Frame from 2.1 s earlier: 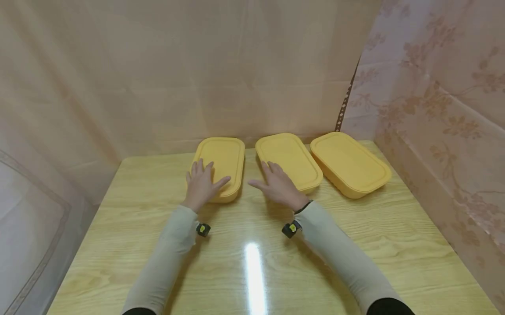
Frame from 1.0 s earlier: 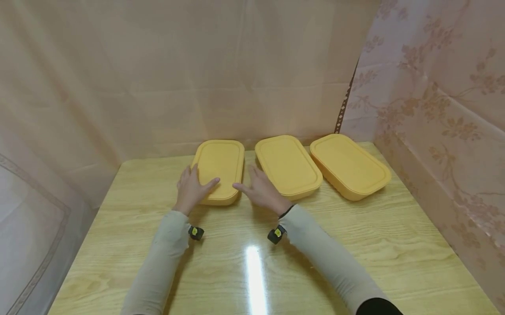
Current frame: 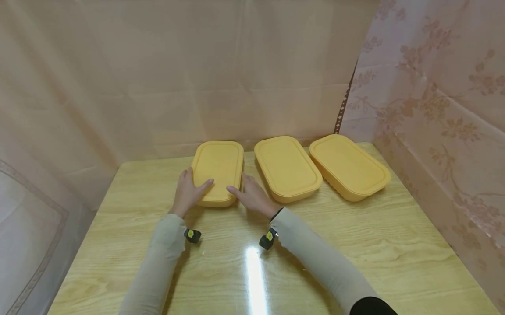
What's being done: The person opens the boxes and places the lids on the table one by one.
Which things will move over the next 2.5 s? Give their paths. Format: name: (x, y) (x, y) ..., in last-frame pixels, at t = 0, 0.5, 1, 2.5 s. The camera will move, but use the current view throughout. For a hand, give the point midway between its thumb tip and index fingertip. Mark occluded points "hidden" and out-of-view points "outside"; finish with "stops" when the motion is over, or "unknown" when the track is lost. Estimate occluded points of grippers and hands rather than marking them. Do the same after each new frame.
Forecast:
left hand: (202, 173) (200, 171) (196, 172) (183, 174)

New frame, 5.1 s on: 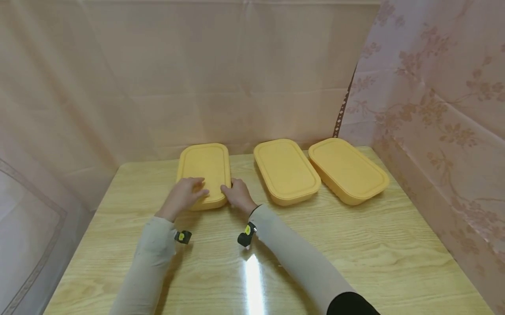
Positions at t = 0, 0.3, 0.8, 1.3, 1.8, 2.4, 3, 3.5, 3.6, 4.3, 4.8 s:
yellow plastic lid: (204, 173) (203, 174) (203, 174) (202, 174) (201, 173) (200, 172) (199, 169) (197, 165) (197, 163) (189, 155) (185, 155)
left hand: (207, 185) (211, 193) (215, 199) (215, 202) (211, 203) (210, 201) (207, 194) (203, 186) (202, 184) (183, 179) (178, 178)
right hand: (224, 187) (224, 187) (224, 187) (224, 186) (226, 185) (217, 195) (217, 193) (219, 189) stops

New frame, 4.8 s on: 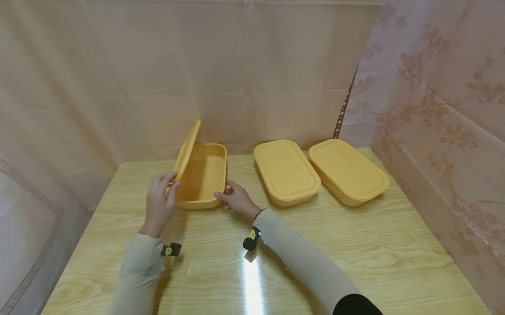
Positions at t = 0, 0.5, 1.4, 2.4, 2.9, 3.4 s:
yellow plastic lid: (185, 155) (176, 155) (166, 156) (159, 158) (155, 161) (156, 163)
left hand: (179, 178) (168, 178) (156, 177) (147, 178) (142, 179) (142, 179)

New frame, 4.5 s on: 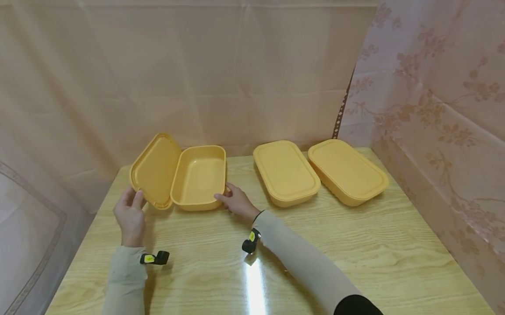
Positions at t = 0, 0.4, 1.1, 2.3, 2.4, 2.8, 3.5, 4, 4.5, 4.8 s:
yellow plastic lid: (155, 171) (155, 172) (151, 176) (148, 178) (148, 179) (145, 180) (144, 184) (143, 187) stops
left hand: (141, 186) (141, 188) (130, 194) (123, 199) (122, 200) (119, 203) (117, 209) (116, 215) stops

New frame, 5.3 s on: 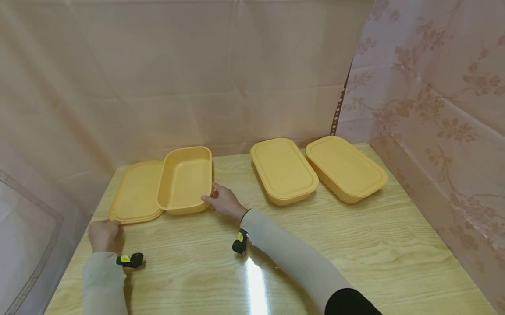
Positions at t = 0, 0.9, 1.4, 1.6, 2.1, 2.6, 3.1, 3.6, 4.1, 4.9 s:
left hand: (116, 223) (112, 229) (109, 214) (111, 205) (122, 188) (141, 175) (156, 166) (172, 165) (186, 167) (206, 168)
right hand: (206, 191) (206, 192) (206, 191) (207, 189) (211, 185) (212, 178) (216, 174) (222, 173) (230, 170) (240, 168)

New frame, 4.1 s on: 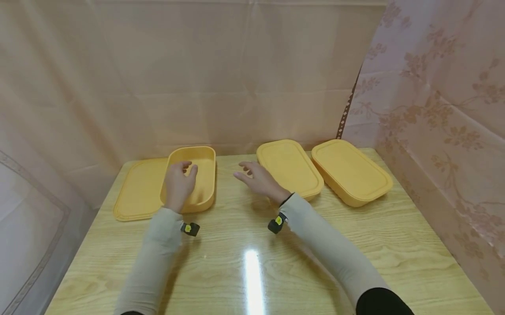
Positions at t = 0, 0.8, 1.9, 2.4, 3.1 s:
left hand: (193, 164) (213, 166) (241, 168) (249, 166) (261, 172)
right hand: (237, 169) (247, 167) (264, 165) (271, 164) (282, 163)

